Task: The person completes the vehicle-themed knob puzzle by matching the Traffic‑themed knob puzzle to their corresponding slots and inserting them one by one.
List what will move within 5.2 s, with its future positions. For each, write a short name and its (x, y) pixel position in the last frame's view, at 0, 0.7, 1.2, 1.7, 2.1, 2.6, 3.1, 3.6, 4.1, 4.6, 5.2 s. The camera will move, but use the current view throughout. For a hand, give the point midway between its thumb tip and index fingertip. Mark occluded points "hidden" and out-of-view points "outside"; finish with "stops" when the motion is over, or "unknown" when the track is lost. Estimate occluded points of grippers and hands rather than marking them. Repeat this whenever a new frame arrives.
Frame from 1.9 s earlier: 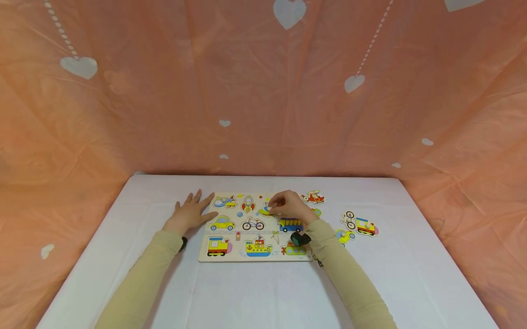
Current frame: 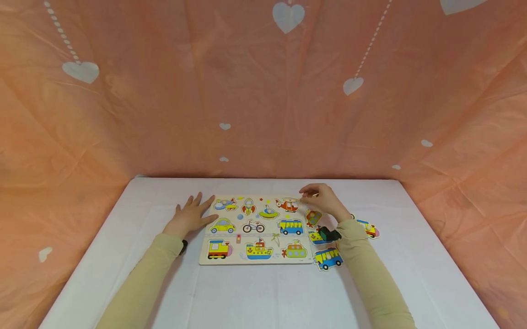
red helicopter puzzle piece: (315, 198) (313, 199) (313, 199) (312, 199) (313, 199) (313, 199) (313, 200) (315, 201) (308, 201) (299, 201) (289, 203)
right hand: (297, 196) (308, 197) (312, 198) (311, 198) (310, 199) (310, 199) (311, 199) (313, 199) (305, 201) (295, 201) (286, 201)

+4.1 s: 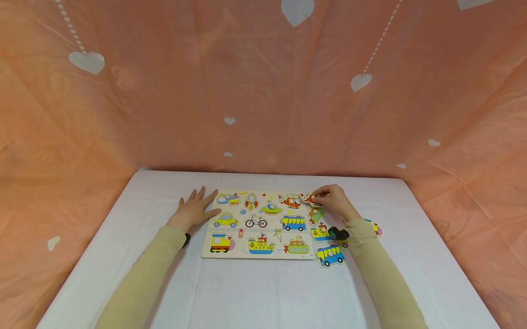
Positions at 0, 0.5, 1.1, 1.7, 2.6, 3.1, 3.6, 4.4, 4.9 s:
red helicopter puzzle piece: (311, 198) (302, 198) (292, 199) stops
right hand: (309, 198) (298, 198) (289, 198) (286, 200) (285, 201) (286, 200) (293, 198) (309, 198) (326, 205)

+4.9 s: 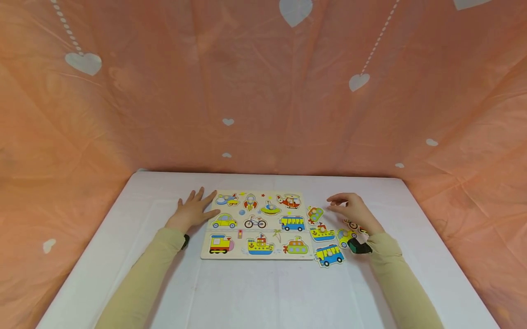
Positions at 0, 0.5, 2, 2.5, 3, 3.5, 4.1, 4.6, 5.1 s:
yellow car puzzle piece: (346, 238) (346, 238) (345, 237) (345, 237) (345, 238) (342, 233) (326, 225) (312, 222) (297, 222)
right hand: (325, 205) (339, 214) (342, 234) (342, 235) (342, 235) (340, 231) (323, 223) (309, 221) (295, 220)

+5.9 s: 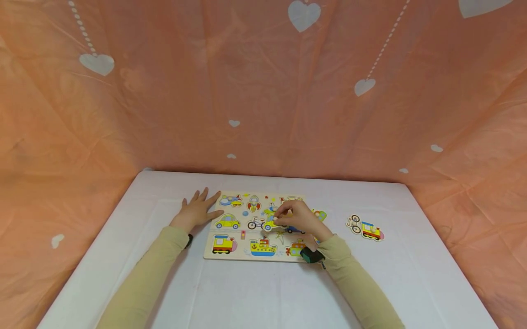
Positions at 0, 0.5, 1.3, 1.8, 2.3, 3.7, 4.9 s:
yellow car puzzle piece: (273, 224) (258, 224) (242, 221) (236, 222) (230, 223) stops
right hand: (270, 221) (256, 222) (239, 219) (233, 220) (226, 221) stops

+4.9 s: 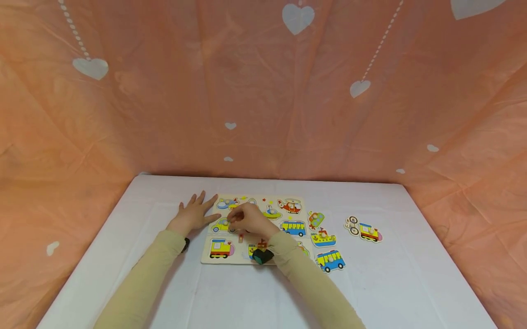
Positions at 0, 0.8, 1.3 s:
right hand: (224, 224) (247, 213) (260, 212)

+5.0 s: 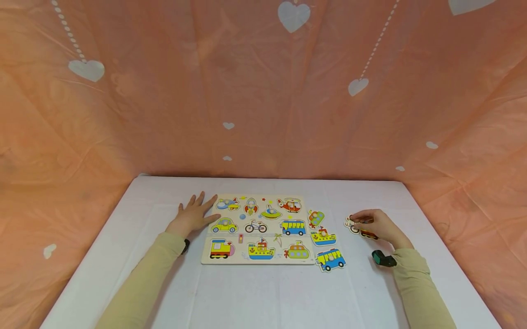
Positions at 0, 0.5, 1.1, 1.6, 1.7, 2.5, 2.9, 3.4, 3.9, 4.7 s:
bicycle puzzle piece: (352, 223) (353, 223) (349, 225) (342, 224) (342, 224) (328, 220) (311, 217) (292, 217) (275, 221) (262, 224)
right hand: (349, 223) (348, 224) (345, 224) (341, 223) (340, 223) (325, 220) (307, 217) (287, 218) (271, 222) (258, 224)

